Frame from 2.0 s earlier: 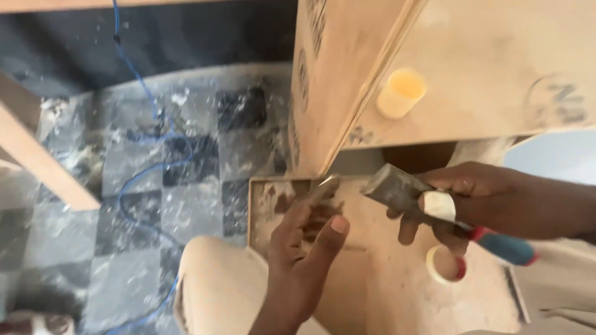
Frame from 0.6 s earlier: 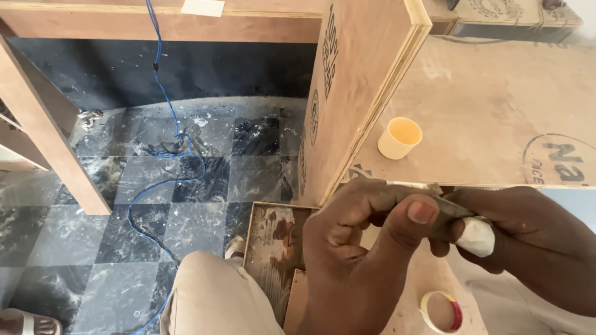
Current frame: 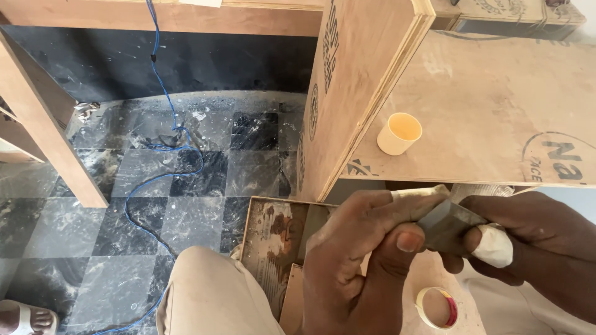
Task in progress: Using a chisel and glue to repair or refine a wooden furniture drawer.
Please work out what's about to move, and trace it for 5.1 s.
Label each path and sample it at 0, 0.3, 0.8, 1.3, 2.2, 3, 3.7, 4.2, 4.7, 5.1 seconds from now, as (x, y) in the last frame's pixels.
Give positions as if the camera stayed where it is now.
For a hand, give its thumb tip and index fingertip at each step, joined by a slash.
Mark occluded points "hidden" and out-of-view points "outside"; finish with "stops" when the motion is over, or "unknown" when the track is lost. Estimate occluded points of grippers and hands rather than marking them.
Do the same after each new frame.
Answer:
wide steel chisel with blue and red handle: (458, 230) (457, 230) (456, 229) (455, 231) (449, 237) (449, 239) (486, 200) (465, 201) (444, 203) (428, 204)
left hand: (421, 224)/(434, 196) (427, 235)/(419, 196) (441, 242)/(430, 191) (435, 249)/(413, 203) (417, 229)/(425, 222) (414, 234)/(418, 213) (319, 204)/(338, 192) (477, 309)/(376, 174) (547, 180)/(446, 65) (396, 123)/(331, 59)
right hand: (464, 229)/(460, 244) (462, 232)/(454, 239) (466, 238)/(462, 243) (466, 244)/(451, 240) (446, 252)/(432, 234) (450, 253)/(458, 250) (506, 207)/(489, 225) (440, 238)/(407, 210) (436, 240)/(427, 244) (442, 219)/(448, 223)

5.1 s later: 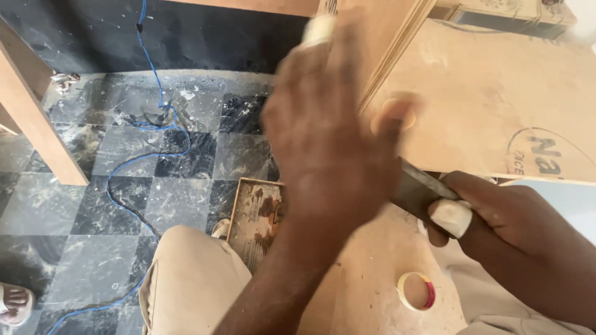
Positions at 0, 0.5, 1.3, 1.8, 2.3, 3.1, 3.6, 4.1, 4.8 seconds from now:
wide steel chisel with blue and red handle: (424, 195) (433, 207) (425, 215) (420, 216) (424, 206) (424, 215) (423, 211) (433, 210) (431, 216)
left hand: (404, 107)/(338, 36) (337, 197)/(349, 138) (405, 261)/(395, 171) (395, 255)/(395, 175) (383, 226)/(368, 163) (380, 251)/(386, 183) (391, 258)/(387, 176) (421, 265)/(397, 179) (438, 270)/(405, 178)
right hand: (437, 210)/(442, 216) (447, 219)/(438, 223) (443, 232)/(443, 236) (431, 231)/(444, 239) (436, 219)/(454, 235) (436, 227)/(451, 242) (441, 224)/(456, 239) (449, 224)/(457, 235) (450, 230)/(451, 235)

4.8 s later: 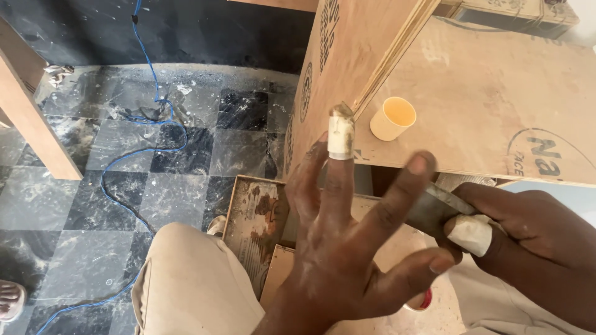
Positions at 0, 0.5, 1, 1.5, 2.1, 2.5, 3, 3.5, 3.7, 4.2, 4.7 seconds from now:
wide steel chisel with blue and red handle: (436, 211) (433, 212) (443, 212) (437, 210) (425, 195) (445, 206) (442, 203) (455, 194) (464, 192) (454, 195) (442, 207)
left hand: (446, 264)/(416, 171) (438, 264)/(403, 176) (465, 265)/(451, 170) (449, 253)/(424, 163) (471, 263)/(465, 192) (453, 247)/(448, 182) (437, 258)/(419, 171) (440, 275)/(410, 176) (455, 285)/(445, 196) (428, 296)/(400, 191) (414, 264)/(411, 167)
right hand: (455, 226)/(455, 231) (455, 227)/(457, 232) (450, 221)/(444, 223) (447, 219)/(450, 228) (454, 225)/(434, 213) (454, 218)/(432, 208) (458, 215)/(464, 229) (471, 210)/(474, 228) (476, 207)/(466, 218) (478, 209)/(461, 219) (457, 220)/(466, 240)

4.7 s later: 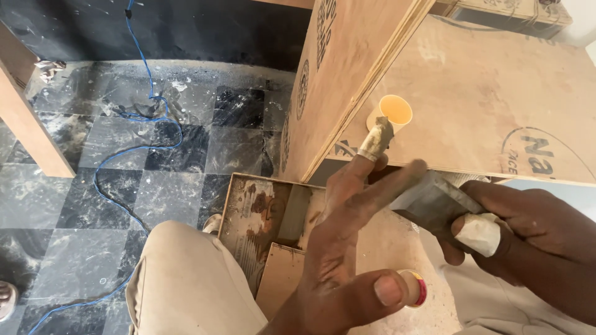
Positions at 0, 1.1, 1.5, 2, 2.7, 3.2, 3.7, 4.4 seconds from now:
wide steel chisel with blue and red handle: (442, 207) (444, 204) (446, 202) (461, 207) (443, 300) (453, 263) (452, 247) (421, 218)
small yellow plastic cup: (391, 114) (391, 114) (391, 114) (391, 114) (391, 114) (430, 98) (453, 158) (291, 215)
left hand: (420, 270)/(413, 167) (359, 259)/(385, 166) (344, 250)/(373, 162) (298, 168)/(304, 141) (418, 140)/(389, 79) (401, 126)/(385, 82) (405, 195)/(395, 147) (293, 229)/(272, 193)
right hand: (458, 220)/(466, 240) (467, 217)/(466, 234) (462, 217)/(466, 229) (434, 265)/(435, 265) (486, 308)/(460, 292) (471, 274)/(462, 268) (473, 258)/(462, 259) (453, 230)/(436, 217)

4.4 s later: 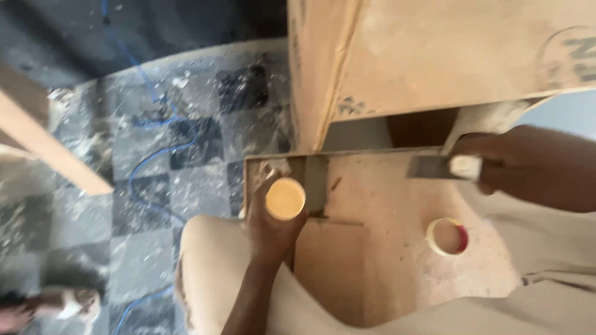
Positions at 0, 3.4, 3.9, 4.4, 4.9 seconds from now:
small yellow plastic cup: (285, 199) (309, 182) stops
left hand: (304, 206)/(275, 175) (303, 199)/(301, 164) stops

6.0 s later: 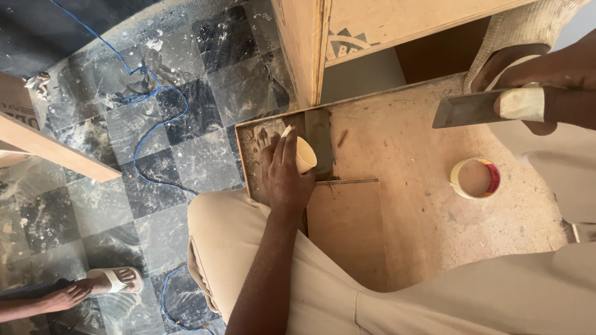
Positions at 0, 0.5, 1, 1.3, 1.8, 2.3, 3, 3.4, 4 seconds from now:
right hand: (504, 102)/(528, 113) (505, 102)/(527, 115) (506, 102)/(516, 113) (506, 100)/(525, 115) (506, 97)/(515, 115) (508, 98)/(519, 113) stops

